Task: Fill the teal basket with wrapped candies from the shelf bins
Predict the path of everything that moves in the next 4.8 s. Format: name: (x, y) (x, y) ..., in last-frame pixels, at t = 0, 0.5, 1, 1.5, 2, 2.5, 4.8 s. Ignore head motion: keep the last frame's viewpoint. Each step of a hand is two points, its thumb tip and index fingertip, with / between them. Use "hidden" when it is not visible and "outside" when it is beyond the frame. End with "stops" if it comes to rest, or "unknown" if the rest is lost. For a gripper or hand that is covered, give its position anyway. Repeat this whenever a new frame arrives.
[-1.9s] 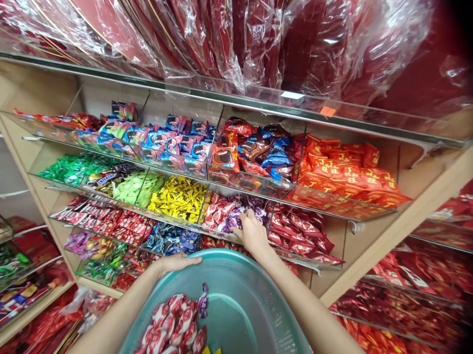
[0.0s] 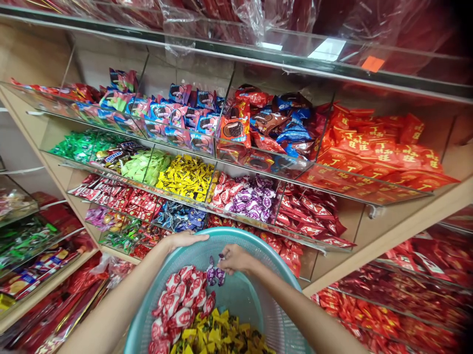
teal plastic basket: (218, 305) (219, 299) (223, 296) (221, 298) (218, 301) stops
purple and white wrapped candy: hidden hidden hidden (246, 191) (215, 254) (216, 259) hidden
right hand: (219, 267)/(222, 258) (204, 255)/(209, 248) (246, 200)/(246, 194) (246, 194)/(247, 186) (216, 258)/(216, 246) (214, 261)/(217, 255) (216, 246)/(217, 226)

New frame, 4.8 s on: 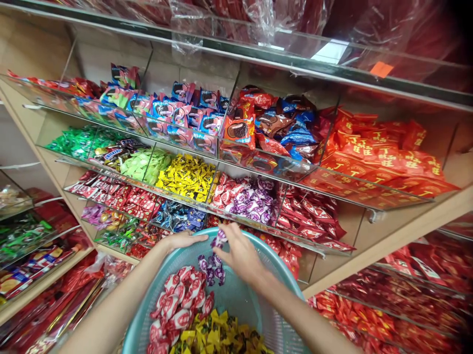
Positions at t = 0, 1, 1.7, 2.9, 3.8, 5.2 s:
purple and white wrapped candy: (220, 238) (215, 255) (215, 255) (215, 255) (215, 255) hidden
purple and white wrapped candy: hidden hidden (253, 203) (204, 262) hidden hidden
purple and white wrapped candy: hidden hidden hidden hidden (253, 211) (217, 275)
right hand: (217, 247)/(218, 227) (235, 220)/(232, 211) (255, 206)/(249, 202) (201, 260)/(201, 248) (257, 214)/(247, 204) (218, 280)/(215, 262)

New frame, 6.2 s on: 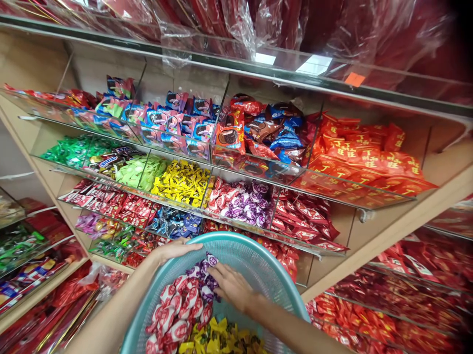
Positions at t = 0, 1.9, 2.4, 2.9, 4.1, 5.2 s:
purple and white wrapped candy: hidden (253, 199) (212, 259) (204, 264) hidden hidden
purple and white wrapped candy: hidden hidden hidden hidden (249, 198) (215, 259)
left hand: (201, 245)/(201, 251) (202, 245)/(201, 251) (201, 246)/(201, 251) (200, 235)/(204, 246) (200, 235)/(205, 247) unknown
right hand: (215, 289)/(206, 272) (254, 203)/(249, 191) (214, 271)/(202, 253) (203, 280)/(195, 253) (254, 203)/(248, 204) (217, 271)/(213, 263)

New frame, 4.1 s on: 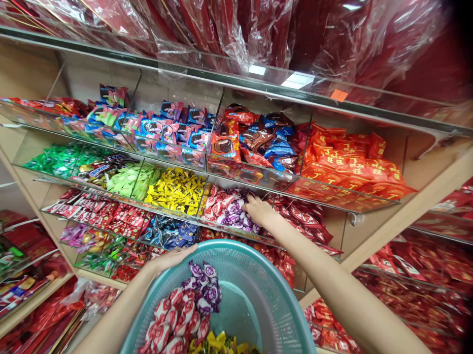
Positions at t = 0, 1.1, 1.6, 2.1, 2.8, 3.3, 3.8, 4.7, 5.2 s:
purple and white wrapped candy: (245, 205) (212, 270) (204, 276) (198, 270) hidden hidden hidden hidden hidden
purple and white wrapped candy: hidden hidden hidden hidden hidden hidden (247, 209) (195, 270) (193, 269)
right hand: (250, 210)/(244, 211) (215, 283)/(211, 274) (208, 289)/(200, 277) (203, 278)/(195, 259) (248, 225)/(247, 214) (244, 222)/(250, 215) (246, 225)/(248, 216) (194, 285)/(196, 275) (187, 288)/(192, 272)

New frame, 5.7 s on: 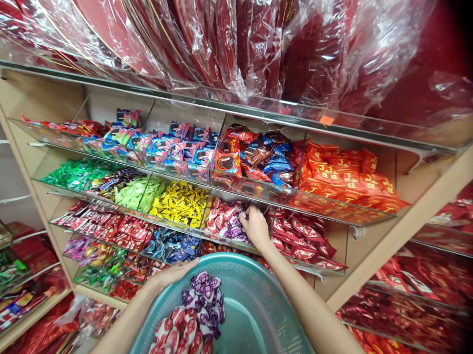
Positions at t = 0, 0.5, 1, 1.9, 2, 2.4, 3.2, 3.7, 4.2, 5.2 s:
teal plastic basket: (222, 326) (219, 334) (220, 346) (222, 353) (222, 353) (221, 353) (222, 353) (220, 348) (223, 344) (223, 344)
purple and white wrapped candy: (245, 213) (245, 216) (222, 267) (221, 293) (223, 292) (236, 298) (221, 296) (229, 292) (223, 288) (220, 284)
left hand: (197, 260)/(202, 267) (198, 260)/(202, 270) (200, 266)/(200, 275) (200, 269)/(198, 277) unknown
right hand: (243, 215)/(246, 213) (245, 216)/(249, 213) (223, 272)/(227, 266) (218, 303)/(224, 292) (223, 300)/(228, 290) (237, 304)/(239, 292) (220, 299)/(221, 292) (229, 298)/(229, 287) (225, 295)/(224, 283) (222, 293)/(220, 282)

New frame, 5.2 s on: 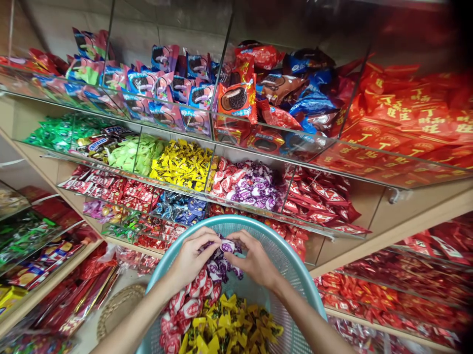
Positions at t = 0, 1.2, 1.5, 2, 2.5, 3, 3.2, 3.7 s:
left hand: (219, 245)/(225, 245) (215, 241)/(218, 238) (215, 244)/(217, 240) (219, 246)/(223, 245) (214, 247)/(219, 244) (214, 260)/(224, 258) (215, 264)/(223, 263) (212, 250)/(219, 238)
right hand: (229, 253)/(227, 243) (232, 250)/(228, 240) (239, 239)/(238, 235) (229, 257)/(225, 241) (233, 254)/(226, 245) (232, 255)/(226, 245) (234, 252)/(226, 241) (235, 253)/(227, 241)

